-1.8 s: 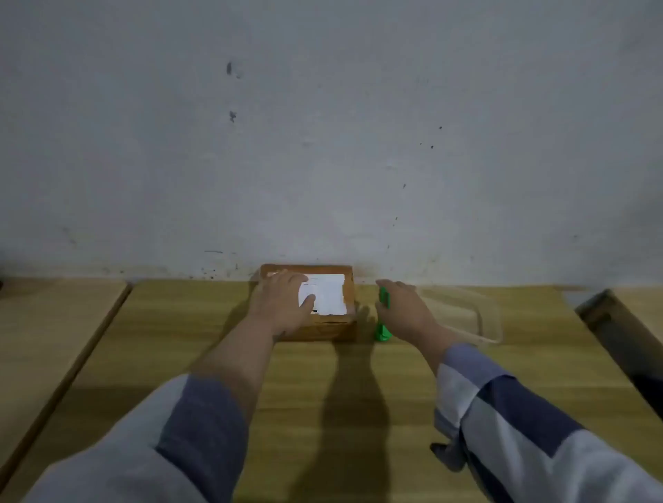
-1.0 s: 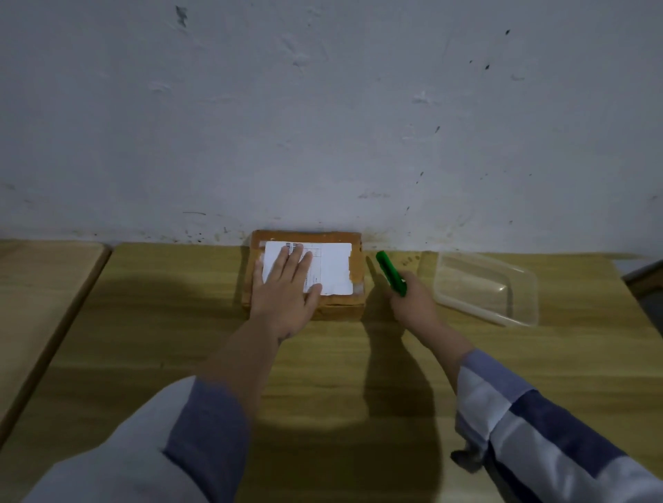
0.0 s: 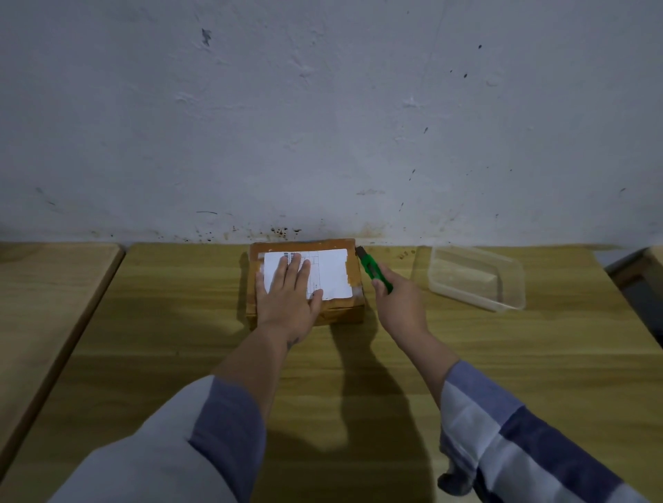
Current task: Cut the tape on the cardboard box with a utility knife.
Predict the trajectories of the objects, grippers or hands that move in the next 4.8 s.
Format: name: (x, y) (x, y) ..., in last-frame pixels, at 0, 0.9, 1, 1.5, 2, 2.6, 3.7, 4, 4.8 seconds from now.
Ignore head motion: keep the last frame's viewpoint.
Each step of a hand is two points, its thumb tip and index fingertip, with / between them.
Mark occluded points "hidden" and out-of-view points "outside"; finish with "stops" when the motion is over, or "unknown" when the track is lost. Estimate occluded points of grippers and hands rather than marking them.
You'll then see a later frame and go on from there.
cardboard box with white label: (306, 280) (306, 280) (306, 280) (306, 280) (305, 281) (299, 292) (330, 308) stops
green utility knife: (380, 278) (363, 273) (360, 270) (363, 281) (378, 316) (382, 294) (386, 304) (381, 306) (376, 312)
left hand: (320, 286)/(306, 256) (319, 285)/(305, 256) (318, 285)/(304, 255) (319, 284)/(304, 255) (319, 285)/(305, 256) (323, 304)/(304, 273) (350, 295)/(335, 264) (348, 298)/(333, 267) (350, 302)/(334, 268)
right hand: (379, 277)/(382, 259) (368, 294)/(367, 249) (360, 290)/(365, 248) (373, 303)/(371, 260) (377, 325)/(380, 287) (354, 295)/(390, 268) (386, 312)/(386, 280) (382, 312)/(382, 280) (391, 341)/(382, 289)

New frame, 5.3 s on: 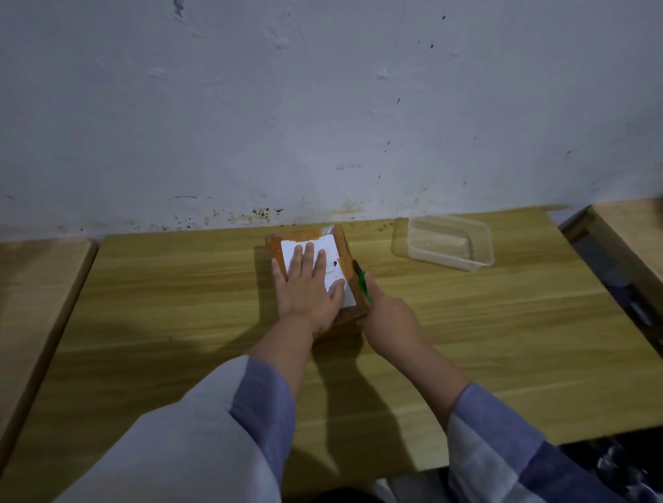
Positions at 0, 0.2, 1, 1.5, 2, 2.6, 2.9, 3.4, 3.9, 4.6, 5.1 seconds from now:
cardboard box with white label: (318, 280) (315, 279) (316, 286) (316, 286) (316, 286) (314, 288) (309, 290) (319, 274) (325, 270) (325, 277) (324, 277)
green utility knife: (365, 287) (363, 287) (361, 271) (364, 280) (378, 306) (384, 318) (379, 307) (402, 298) (418, 316) (405, 315) (396, 318)
left hand: (341, 275)/(321, 244) (342, 276)/(321, 245) (342, 283)/(322, 249) (341, 283)/(321, 249) (339, 283)/(321, 250) (336, 289)/(322, 255) (331, 312)/(320, 268) (358, 306)/(335, 262) (372, 298)/(338, 258) (363, 297)/(341, 264) (361, 296)/(340, 264)
right hand: (371, 310)/(369, 265) (366, 308)/(367, 267) (376, 276)/(365, 273) (381, 282)/(374, 280) (384, 305)/(367, 285) (370, 313)/(372, 321) (356, 307)/(375, 304) (401, 294)/(404, 274) (418, 314)/(416, 288) (406, 310)/(402, 287) (396, 315)/(396, 291)

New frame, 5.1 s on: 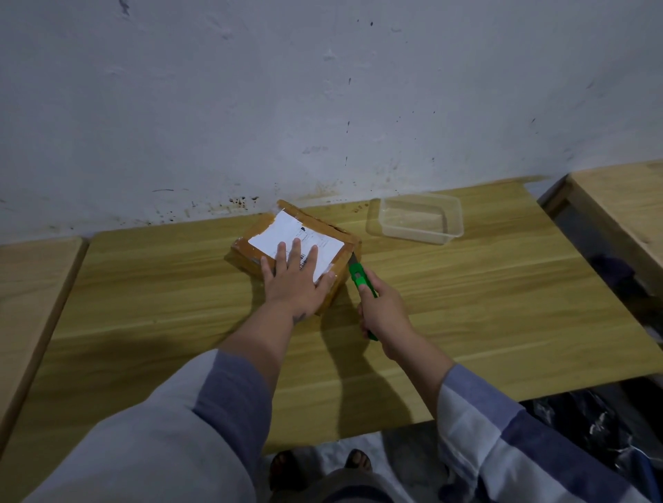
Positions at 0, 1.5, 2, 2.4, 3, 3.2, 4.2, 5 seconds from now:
cardboard box with white label: (296, 254) (289, 253) (289, 254) (289, 254) (287, 254) (287, 254) (284, 257) (276, 265)
green utility knife: (365, 287) (332, 318) (336, 315) (327, 327) (330, 325) (334, 328) (322, 353) (328, 381)
left hand: (331, 269)/(313, 242) (324, 273)/(311, 246) (323, 272)/(310, 245) (324, 271)/(311, 245) (321, 272)/(309, 246) (321, 272)/(309, 246) (318, 274)/(309, 248) (306, 285)/(301, 256)
right hand: (363, 284)/(364, 263) (338, 310)/(353, 280) (344, 305)/(355, 275) (333, 314)/(346, 285) (336, 311)/(347, 282) (342, 315)/(349, 284) (331, 332)/(339, 305) (342, 337)/(349, 319)

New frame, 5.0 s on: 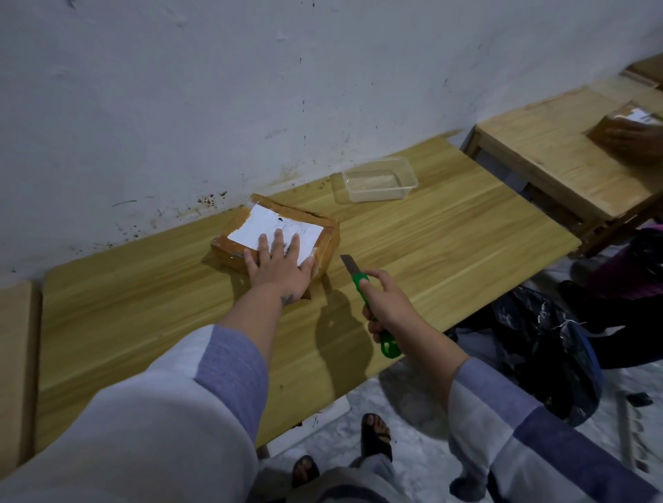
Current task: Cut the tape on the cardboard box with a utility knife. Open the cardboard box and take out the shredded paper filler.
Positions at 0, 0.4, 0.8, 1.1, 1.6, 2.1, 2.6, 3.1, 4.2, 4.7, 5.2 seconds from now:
cardboard box with white label: (276, 245) (269, 256) (268, 260) (270, 257) (273, 252) (271, 256) (246, 242) (244, 259) (234, 243) (239, 256) (241, 265)
green utility knife: (374, 310) (369, 288) (362, 269) (347, 240) (327, 216) stops
left hand: (311, 254)/(295, 232) (300, 270)/(287, 245) (296, 269)/(283, 242) (283, 245)/(264, 224) (285, 240)/(265, 221) (284, 244)/(265, 225) (258, 250)/(233, 230) (248, 285)/(192, 257) (171, 218)/(119, 195) (181, 244)/(158, 222) (201, 261)/(177, 237)
right hand: (363, 283)/(361, 269) (368, 294)/(374, 247) (360, 272)/(360, 249) (345, 238)/(344, 226) (304, 203)/(296, 199) (263, 202)/(248, 203) (291, 220)/(290, 210) (296, 252)/(288, 232) (247, 176)/(237, 131) (259, 213)/(256, 194) (268, 231)/(260, 210)

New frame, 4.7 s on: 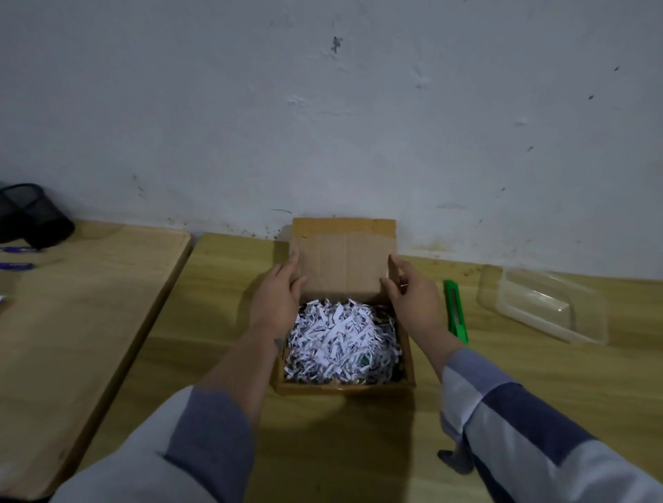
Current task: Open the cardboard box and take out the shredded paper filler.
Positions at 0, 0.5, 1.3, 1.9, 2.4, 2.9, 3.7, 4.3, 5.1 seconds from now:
cardboard box with white label: (345, 309) (342, 323) (341, 327) (341, 327) (341, 327) (341, 327) (341, 327) (344, 324) (345, 323)
bunch of shredded white paper: (343, 342) (343, 342) (341, 358) (370, 329) (554, 395) (558, 417) (551, 414) stops
small white paper scrap: hidden hidden hidden (333, 382) (333, 382) (333, 382) (333, 382) (333, 382) (368, 347)
left hand: (302, 273)/(294, 243) (310, 304)/(302, 268) (330, 383)/(338, 318) (370, 338)/(381, 292) (543, 403)/(554, 354) (543, 442)/(544, 368) (369, 358)/(365, 313) (305, 361)/(279, 311) (302, 371)/(270, 323)
right hand: (387, 278)/(394, 255) (387, 305)/(390, 277) (339, 378)/(344, 317) (363, 340)/(377, 285) (541, 409)/(550, 346) (562, 442)/(554, 367) (424, 354)/(404, 324) (339, 389)/(327, 332) (323, 397)/(307, 395)

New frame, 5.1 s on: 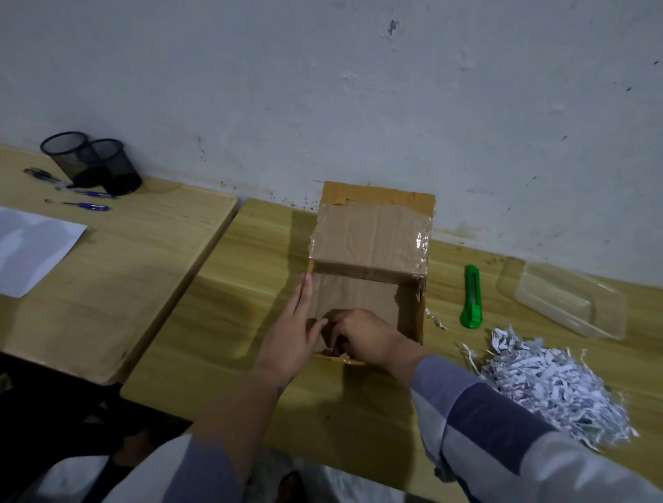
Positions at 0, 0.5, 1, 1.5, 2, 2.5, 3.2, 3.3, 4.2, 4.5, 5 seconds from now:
small white paper scrap: (386, 314) (410, 294) (443, 315) hidden hidden hidden hidden hidden hidden hidden hidden
thin white paper strip: (341, 328) (341, 328) (341, 328) (341, 328) (338, 337) (337, 338) (339, 342) (340, 341) (405, 308) (429, 296) hidden
left hand: (326, 315)/(305, 268) (318, 312)/(308, 269) (321, 311)/(309, 268) (321, 317)/(308, 269) (322, 313)/(307, 268) (323, 317)/(309, 270) (325, 313)/(310, 268) (325, 314)/(310, 269) (327, 314)/(310, 267) (328, 314)/(312, 269) (353, 304)/(335, 265)
right hand: (341, 344)/(327, 341) (416, 298)/(418, 296) (455, 312)/(446, 311) (345, 337)/(338, 332) (355, 324)/(354, 325) (349, 333)/(346, 326) (356, 327)/(354, 335) (359, 329)/(356, 332) (349, 317)/(345, 316) (433, 298)/(430, 295) (480, 347)/(470, 332)

